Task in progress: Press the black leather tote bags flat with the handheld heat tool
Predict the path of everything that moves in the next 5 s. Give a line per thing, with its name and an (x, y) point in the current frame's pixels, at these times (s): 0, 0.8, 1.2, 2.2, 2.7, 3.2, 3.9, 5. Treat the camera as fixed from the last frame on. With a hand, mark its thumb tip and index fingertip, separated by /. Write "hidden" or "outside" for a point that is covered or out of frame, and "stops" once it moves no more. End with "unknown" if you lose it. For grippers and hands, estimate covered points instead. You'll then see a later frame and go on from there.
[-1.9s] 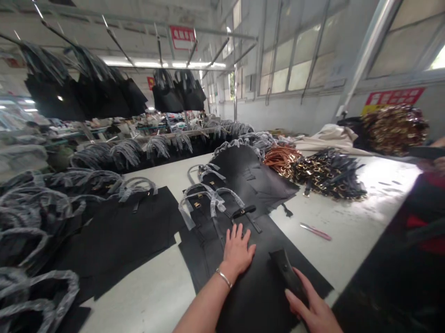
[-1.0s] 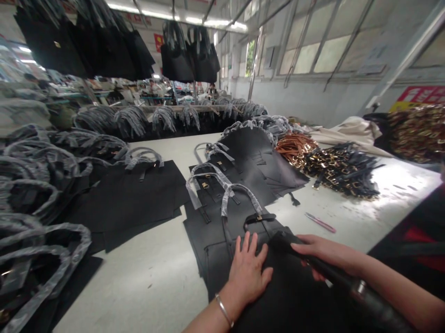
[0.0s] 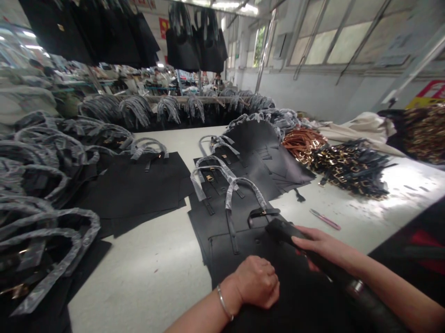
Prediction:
black handheld heat tool with hose: (292, 238) (236, 241) (224, 245) (223, 249) (218, 251) (213, 253) (222, 266) (287, 247)
black leather tote panel with strap: (268, 282) (268, 282) (268, 282) (268, 282) (268, 282) (268, 282) (268, 282) (262, 253)
left hand: (276, 286)/(270, 285) (281, 300)/(270, 293) (281, 297)/(272, 291) (284, 295)/(274, 293) unknown
right hand: (290, 237)/(286, 236) (230, 249)/(226, 241) (217, 252)/(220, 249) (214, 254)/(215, 243) unknown

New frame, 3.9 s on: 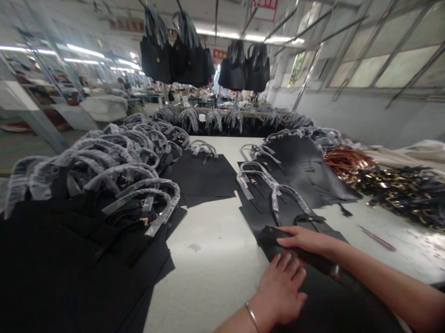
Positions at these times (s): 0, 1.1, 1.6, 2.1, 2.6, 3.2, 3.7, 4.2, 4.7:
black handheld heat tool with hose: (285, 240) (336, 250) (340, 252) (344, 254) (352, 258) (349, 271) (349, 260) (360, 277) (360, 274)
black leather tote panel with strap: (320, 282) (304, 254) (310, 237) (305, 244) (318, 294) (320, 299) (320, 300) (323, 303) (318, 296)
left hand: (312, 298)/(308, 270) (310, 218)/(306, 217) (324, 238)/(323, 238) (347, 252)/(334, 245) (329, 266)/(319, 252) (334, 273)/(330, 256) (325, 265)/(323, 253) (319, 249)/(313, 250) (329, 262)/(322, 254)
right hand: (279, 242)/(271, 236) (338, 256)/(333, 243) unknown

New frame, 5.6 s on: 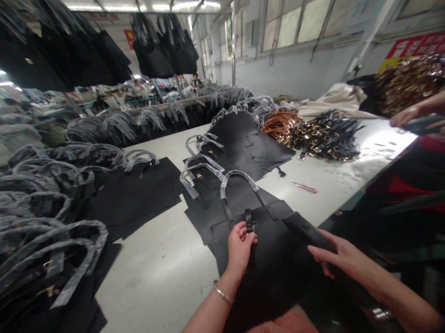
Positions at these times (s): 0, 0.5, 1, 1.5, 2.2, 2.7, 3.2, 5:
black handheld heat tool with hose: (310, 236) (276, 229) (291, 221) (387, 253) (337, 265) (315, 236) (335, 235) (353, 214)
black leather tote panel with strap: (264, 264) (263, 263) (262, 260) (263, 256) (237, 244) (244, 239) (251, 243) (264, 254)
left hand: (256, 232)/(248, 223) (259, 234)/(254, 224) (252, 233)/(246, 223) (268, 220)/(260, 205) (236, 205)/(230, 194) (233, 202)/(225, 193) (232, 205)/(233, 200) (222, 167)/(224, 185)
right hand: (305, 246)/(300, 231) (278, 241)/(270, 229) (289, 230)/(285, 219) (374, 258)/(372, 245) (330, 270)/(324, 250) (314, 246)/(307, 229) (334, 247)/(332, 230) (347, 219)/(341, 215)

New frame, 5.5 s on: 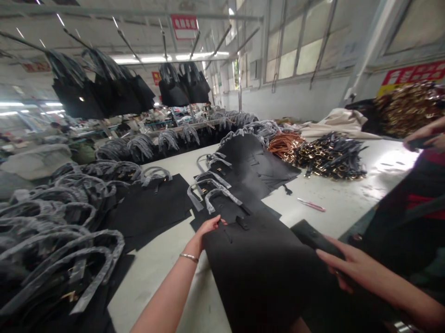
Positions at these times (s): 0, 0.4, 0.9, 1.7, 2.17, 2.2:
black handheld heat tool with hose: (318, 242) (285, 242) (276, 235) (250, 235) (248, 235) (246, 232)
left hand: (221, 213)/(220, 220) (255, 257)/(254, 242) (260, 264)/(259, 246) (261, 271)/(262, 266) stops
right hand: (315, 250)/(313, 237) (276, 245)/(279, 247) (268, 235)/(274, 240) (241, 240)/(250, 243) (240, 239)/(247, 241) (239, 237)/(244, 237)

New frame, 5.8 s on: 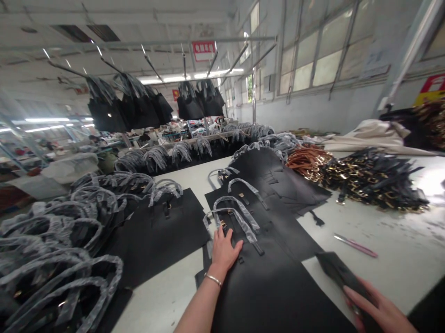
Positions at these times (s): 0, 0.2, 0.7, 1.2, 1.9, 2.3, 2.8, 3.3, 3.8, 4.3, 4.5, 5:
black handheld heat tool with hose: (346, 279) (342, 280) (319, 268) (323, 253) (326, 289) (366, 260) outside outside outside outside (435, 332) (411, 290)
black leather tote panel with wrapped handle: (261, 296) (268, 326) outside outside outside outside outside outside outside outside stops
left hand: (240, 241)/(232, 230) (249, 266)/(239, 249) (282, 319)/(275, 287) (282, 319)/(274, 286) (282, 317)/(274, 287) (279, 306)/(272, 281) (297, 278)/(299, 269) (389, 321)/(376, 316) (390, 307)/(382, 307) (354, 296)/(345, 271) (354, 295)/(345, 269) (349, 287)/(340, 264)
right hand: (343, 284)/(342, 274) (340, 283)/(338, 272) (313, 259)/(320, 270) (314, 251)/(320, 259) (316, 282)/(323, 292) (355, 259)/(362, 265) outside outside outside outside (419, 318)/(411, 326) (402, 287)/(392, 281)

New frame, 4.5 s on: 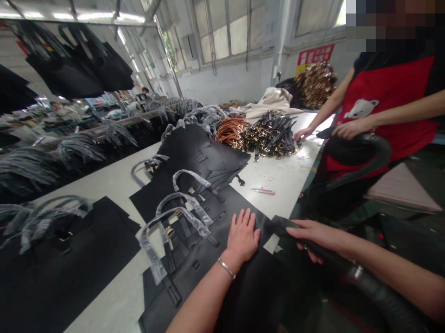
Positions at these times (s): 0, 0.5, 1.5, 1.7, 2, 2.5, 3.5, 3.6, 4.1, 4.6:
black handheld heat tool with hose: (292, 231) (283, 212) (265, 234) (248, 228) (225, 213) (221, 245) (219, 238) (217, 238) (212, 231) (230, 225)
left hand: (260, 230)/(255, 214) (257, 226)/(253, 211) (250, 268)/(242, 244) (256, 287)/(247, 255) (255, 294)/(246, 260) (225, 269)/(229, 256) (204, 232)/(207, 232) (204, 231)/(207, 232) (198, 230)/(203, 228) (208, 221)/(207, 222)
right hand: (285, 228)/(284, 233) (278, 213)/(276, 210) (262, 238)/(259, 226) (242, 229)/(242, 225) (218, 211)/(224, 214) (213, 248)/(223, 248) (213, 242)/(221, 243) (209, 240)/(218, 243) (206, 231)/(213, 231) (222, 227)/(225, 219)

